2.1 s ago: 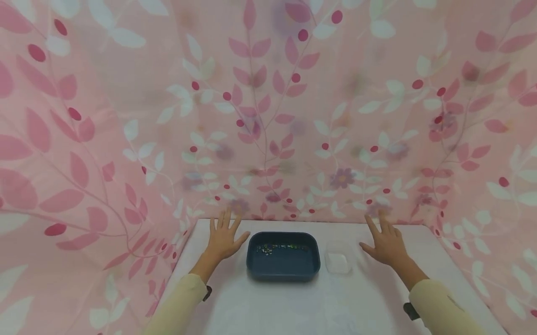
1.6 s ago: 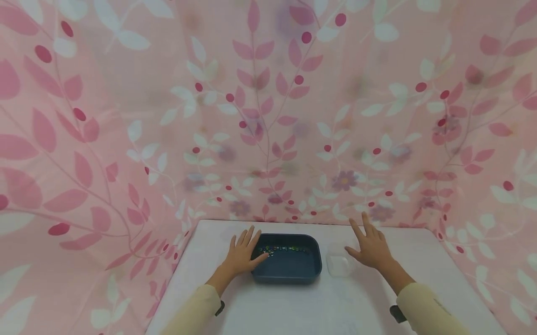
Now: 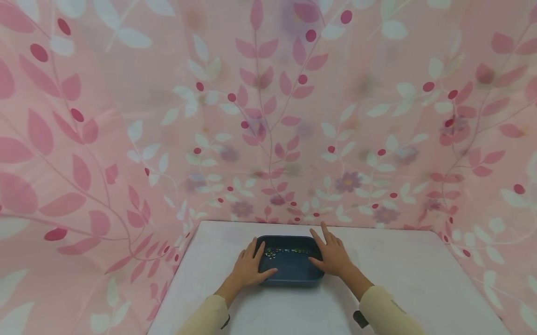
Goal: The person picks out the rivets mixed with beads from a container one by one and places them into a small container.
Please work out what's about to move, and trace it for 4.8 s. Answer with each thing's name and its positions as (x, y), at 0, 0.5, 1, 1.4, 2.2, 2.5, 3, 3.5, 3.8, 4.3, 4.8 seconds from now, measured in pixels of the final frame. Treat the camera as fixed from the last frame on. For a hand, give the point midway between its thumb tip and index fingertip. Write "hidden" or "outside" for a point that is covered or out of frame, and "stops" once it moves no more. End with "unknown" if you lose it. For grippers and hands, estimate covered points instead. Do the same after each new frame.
right hand: (309, 246) (298, 250) (290, 252) (285, 253) (274, 252) (273, 255) (275, 255) (274, 256) (273, 257) stops

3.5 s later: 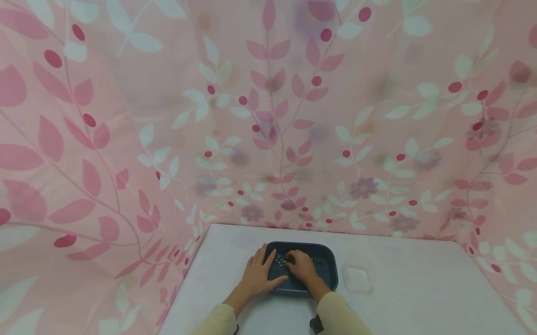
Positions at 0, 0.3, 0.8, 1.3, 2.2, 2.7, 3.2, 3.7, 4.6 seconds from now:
small metal rivet: hidden hidden hidden hidden hidden (284, 262) (286, 258) (288, 252) (304, 249)
right hand: (284, 263) (284, 264) (282, 266) (280, 263) (282, 266) (282, 265) (284, 260) (286, 254) (301, 249)

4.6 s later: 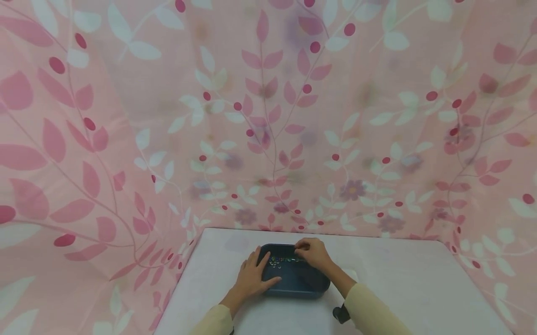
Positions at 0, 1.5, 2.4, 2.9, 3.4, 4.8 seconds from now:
small metal rivet: (296, 250) (332, 255) (345, 261) (343, 262) (343, 263) hidden
right hand: (294, 251) (331, 255) (344, 263) (343, 263) (343, 264) (321, 240)

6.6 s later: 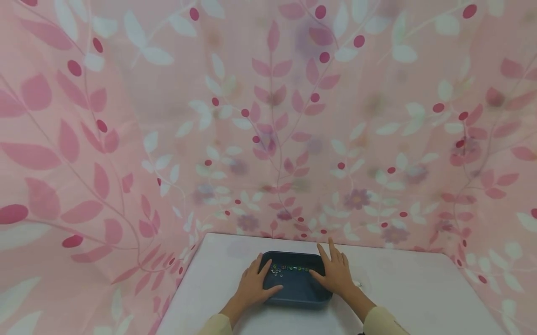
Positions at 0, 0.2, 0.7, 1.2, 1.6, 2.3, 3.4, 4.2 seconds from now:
right hand: (313, 259) (313, 259) (308, 261) (297, 264) (290, 263) (281, 270) (279, 276) (280, 279)

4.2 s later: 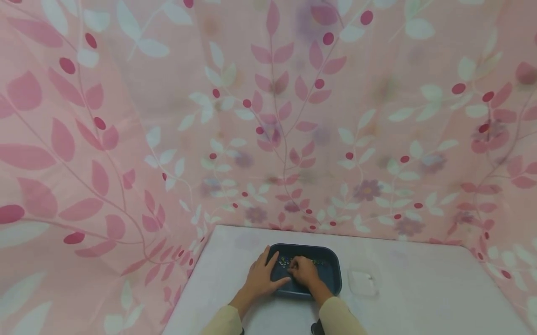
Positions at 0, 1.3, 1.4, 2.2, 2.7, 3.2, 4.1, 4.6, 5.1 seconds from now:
small metal rivet: hidden (289, 270) (290, 270) (291, 266) (301, 260) (317, 257) (345, 255) (356, 256) (367, 259)
right hand: (288, 271) (288, 272) (288, 271) (288, 268) (299, 263) (315, 259) (337, 256) (347, 257) (360, 261)

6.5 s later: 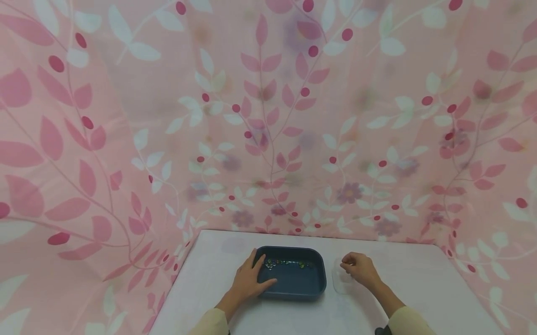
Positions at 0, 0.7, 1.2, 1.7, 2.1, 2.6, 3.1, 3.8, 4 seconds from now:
right hand: (341, 266) (341, 268) (340, 268) (340, 268) (339, 262) (331, 246) (319, 246) (312, 249) (311, 250)

